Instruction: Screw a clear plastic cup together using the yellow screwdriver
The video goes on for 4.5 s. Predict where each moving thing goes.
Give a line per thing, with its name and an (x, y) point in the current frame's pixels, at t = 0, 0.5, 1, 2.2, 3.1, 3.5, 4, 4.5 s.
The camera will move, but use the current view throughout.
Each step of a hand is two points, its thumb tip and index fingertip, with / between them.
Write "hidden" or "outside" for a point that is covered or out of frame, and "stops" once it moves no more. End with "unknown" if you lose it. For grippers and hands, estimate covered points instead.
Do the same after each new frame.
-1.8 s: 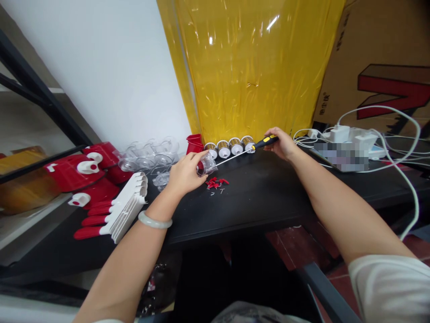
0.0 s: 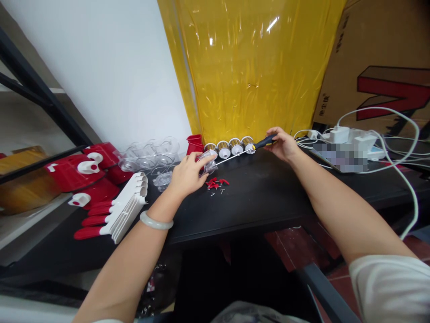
right hand: (269, 133)/(270, 133) (266, 134)/(269, 135) (265, 134)/(268, 136) (260, 132)/(266, 140) (263, 131)/(266, 139) (264, 139)/(267, 137) (261, 136)/(267, 138) (261, 136)/(266, 139)

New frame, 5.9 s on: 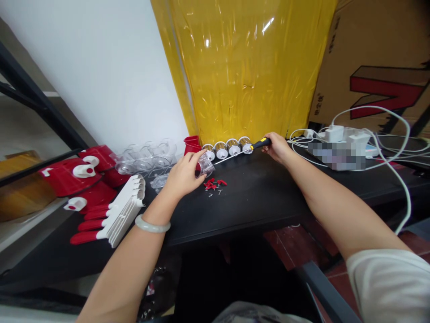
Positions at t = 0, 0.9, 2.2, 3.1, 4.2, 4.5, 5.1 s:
yellow and black screwdriver: (254, 146) (257, 145) (257, 149) (258, 146) (271, 138) (268, 139) (264, 140)
clear plastic cup: (205, 165) (207, 161) (238, 161) (236, 149) (213, 154) (214, 157) (214, 160)
left hand: (205, 174)/(205, 150) (201, 169)/(209, 152) (232, 161)/(243, 166) (232, 151)/(250, 145) (212, 163)/(218, 150) (212, 166)/(219, 152) (214, 168)/(221, 155)
right hand: (265, 136)/(267, 136) (268, 135)/(270, 136) (267, 139)/(268, 141) (271, 136)/(272, 139) (290, 118)/(289, 129) (287, 119)/(286, 128) (280, 119)/(281, 129)

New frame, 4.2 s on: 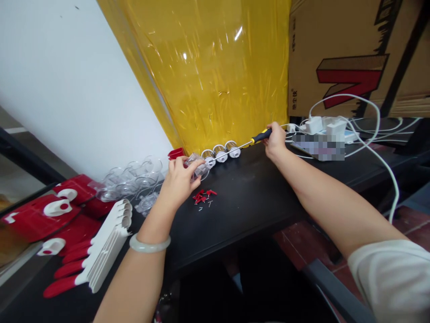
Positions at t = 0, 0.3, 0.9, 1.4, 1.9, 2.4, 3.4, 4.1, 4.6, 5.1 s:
yellow and black screwdriver: (255, 140) (252, 141) (248, 144) (245, 143) (242, 142) (243, 142) (241, 143) (242, 145) stops
clear plastic cup: (198, 167) (199, 169) (201, 172) (201, 174) stops
right hand: (268, 119)/(270, 129) (265, 120)/(267, 129) (258, 121)/(262, 130) (255, 122)/(260, 132) (252, 118)/(258, 131) (254, 120)/(257, 130) (251, 130)/(254, 131) (249, 127)/(255, 133) (252, 133)/(255, 134) (247, 133)/(255, 136)

